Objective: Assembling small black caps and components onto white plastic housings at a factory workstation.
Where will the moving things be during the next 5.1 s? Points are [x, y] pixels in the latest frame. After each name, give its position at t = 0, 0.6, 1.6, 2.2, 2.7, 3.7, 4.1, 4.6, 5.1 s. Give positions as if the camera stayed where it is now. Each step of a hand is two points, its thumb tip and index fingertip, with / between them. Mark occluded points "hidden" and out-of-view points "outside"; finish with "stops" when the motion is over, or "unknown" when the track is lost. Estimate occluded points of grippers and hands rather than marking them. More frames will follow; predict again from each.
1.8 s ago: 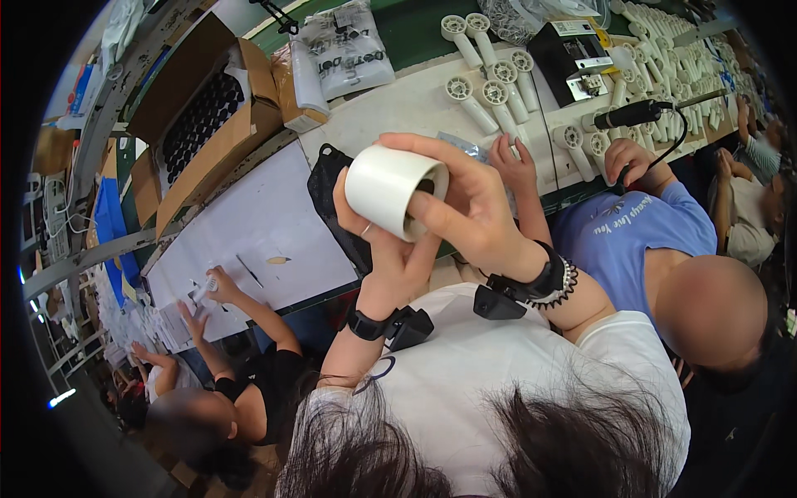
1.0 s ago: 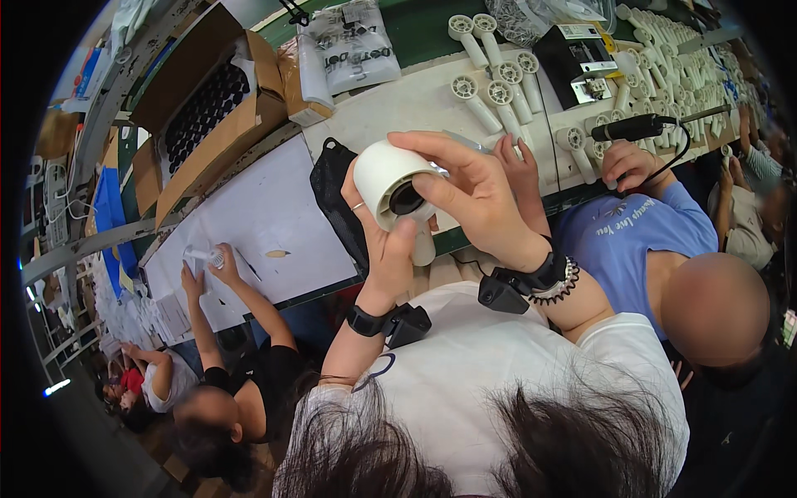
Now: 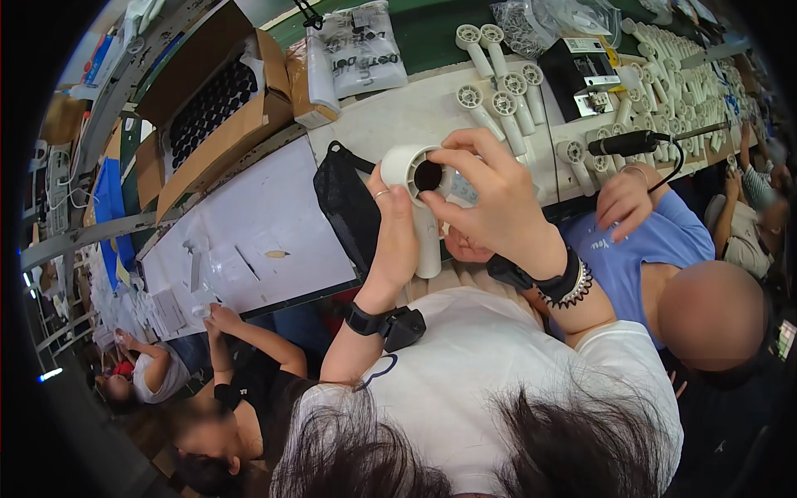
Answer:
white plastic fan housing: [417, 202] [426, 198] [506, 209] [527, 211] [555, 179] stops
small round black cap: [427, 176] [445, 175] [604, 214] [619, 198] [634, 182] stops
left hand: [389, 184]/[399, 157] [408, 179]/[405, 157] [496, 186]/[498, 200] [518, 212]/[512, 200] [433, 238]/[434, 230] [405, 233]/[406, 230] unknown
right hand: [437, 194]/[437, 158] [443, 188]/[449, 157] [494, 249]/[492, 238] [488, 258]/[482, 247] [473, 255]/[469, 247] [464, 253]/[459, 246] stops

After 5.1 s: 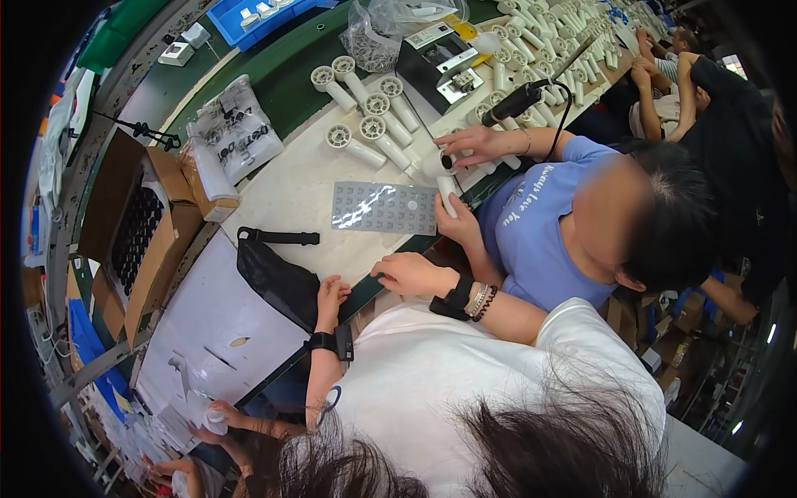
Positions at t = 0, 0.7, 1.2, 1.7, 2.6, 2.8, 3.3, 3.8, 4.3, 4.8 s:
right hand: [384, 281]/[377, 272] [375, 250]/[372, 242] [372, 272]/[365, 262] [374, 274]/[368, 266] [378, 267]/[373, 258] [378, 270]/[372, 259] [376, 275]/[370, 265] [379, 275]/[373, 266] [392, 258]/[387, 250] [392, 259]/[387, 251]

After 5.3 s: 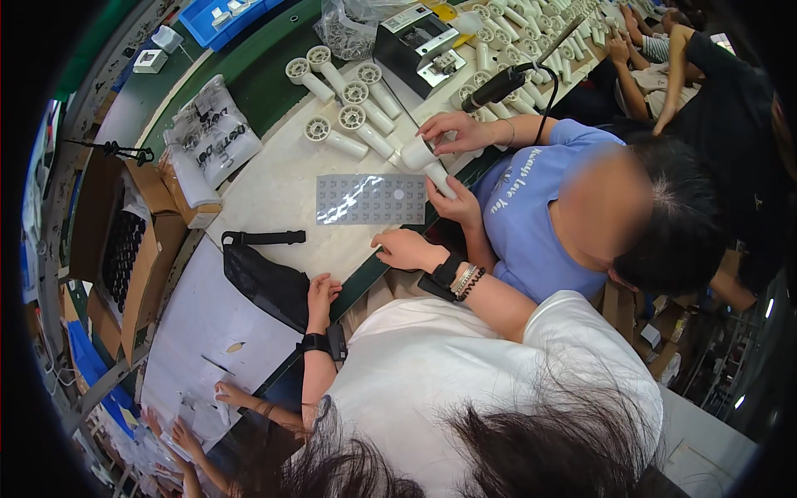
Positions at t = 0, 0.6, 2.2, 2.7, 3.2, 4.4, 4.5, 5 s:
right hand: [382, 254]/[377, 246] [382, 255]/[377, 246] [381, 256]/[377, 247] [380, 257]/[376, 249] [377, 256]/[373, 247] [642, 185]/[613, 139] [587, 214]/[553, 181] [695, 225]/[743, 152]

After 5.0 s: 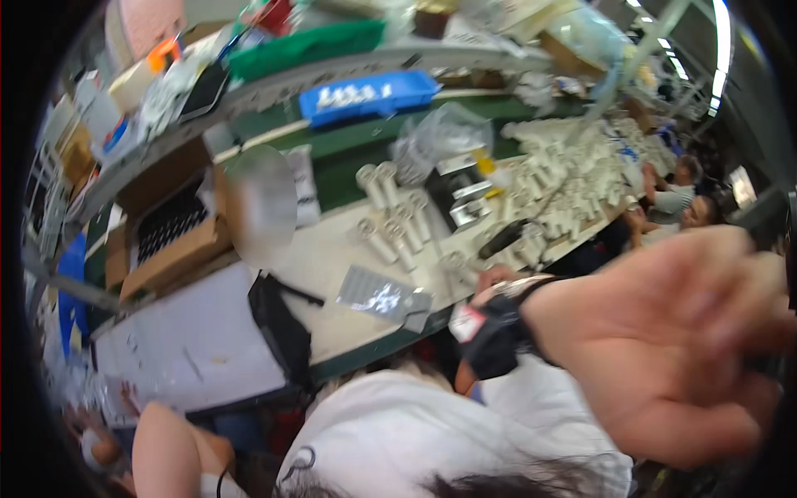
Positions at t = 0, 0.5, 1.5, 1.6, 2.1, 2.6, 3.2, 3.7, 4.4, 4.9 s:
right hand: [536, 268]/[558, 220] [382, 277]/[383, 247] [338, 313]/[321, 290] [329, 313]/[313, 292] [574, 430]/[495, 441] [395, 349]/[352, 329] [386, 334]/[358, 321] [355, 324]/[342, 321] [313, 336]/[308, 324] [411, 316]/[418, 298]

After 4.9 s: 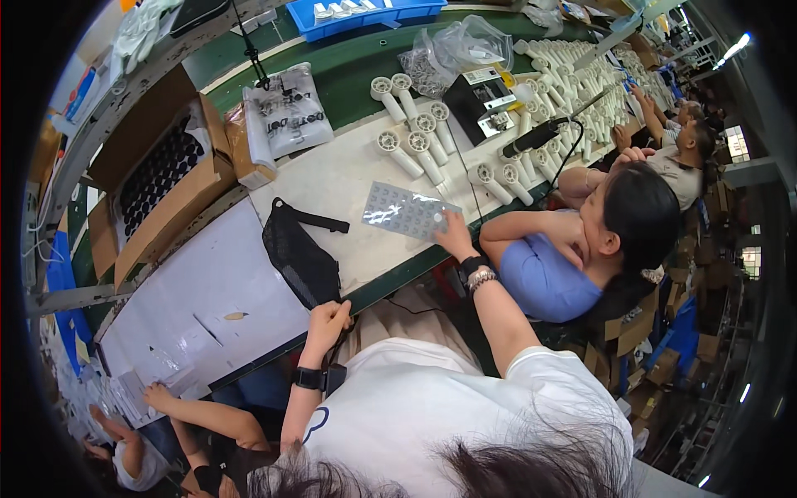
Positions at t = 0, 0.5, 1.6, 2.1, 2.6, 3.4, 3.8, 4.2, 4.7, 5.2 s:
glossy sheet of gray stickers: [412, 214] [405, 220] [387, 208] [387, 208] [400, 224] [386, 231] [374, 233] [369, 238] [359, 228] [341, 232]
white plastic fan housing: [398, 153] [398, 153] [393, 161] [401, 240] [360, 280] [352, 291] [351, 294] [346, 301] [342, 292] [338, 298]
left hand: [347, 305]/[346, 319] [348, 314]/[341, 321] [352, 308]/[346, 306] [402, 254]/[397, 211] [370, 278]/[358, 273] [366, 283]/[360, 281] [369, 279]/[362, 283] [370, 287]/[363, 291] [363, 267]/[357, 264] [368, 268]/[361, 261]
right hand: [434, 232]/[440, 213] [437, 234]/[452, 213] [396, 185]/[406, 178] [388, 248]/[396, 217] [438, 256]/[447, 239] [422, 255]/[421, 250] [407, 263]/[404, 241] [398, 255]/[397, 220] [379, 267]/[375, 225] [382, 273]/[376, 237]

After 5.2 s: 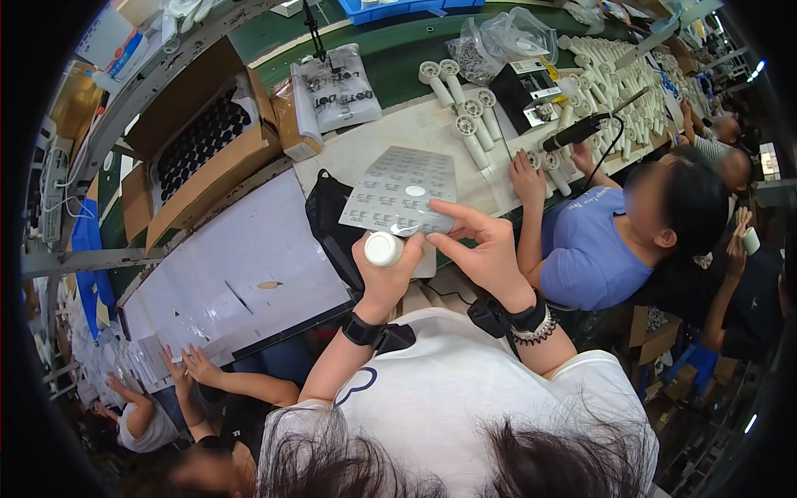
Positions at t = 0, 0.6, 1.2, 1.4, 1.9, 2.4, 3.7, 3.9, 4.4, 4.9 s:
glossy sheet of gray stickers: [402, 193] [406, 222] [406, 216] [425, 194] [405, 188] stops
white plastic fan housing: [397, 254] [396, 277] [394, 255] [399, 232] [396, 242] [388, 247] [499, 258] [498, 262] [493, 264] [488, 258]
small round gray sticker: hidden [448, 237] [424, 224] [427, 201] [458, 205] [457, 200] [529, 272] [527, 275] [523, 278] [516, 270]
left hand: [420, 237]/[413, 229] [425, 257]/[416, 241] [410, 237]/[408, 241] [407, 212]/[408, 221] [401, 222]/[402, 228] [395, 226]/[393, 231] [521, 312]/[515, 236] [521, 317]/[516, 240] [517, 319]/[512, 241] [513, 314]/[508, 236]
right hand: [435, 241]/[432, 204] [452, 250]/[454, 226] [437, 227]/[440, 221] [439, 213]/[443, 208] [465, 212]/[469, 209] [465, 205]/[468, 202] [547, 271]/[549, 265] [545, 273]/[548, 267] [543, 276]/[551, 267] [531, 273]/[543, 262]

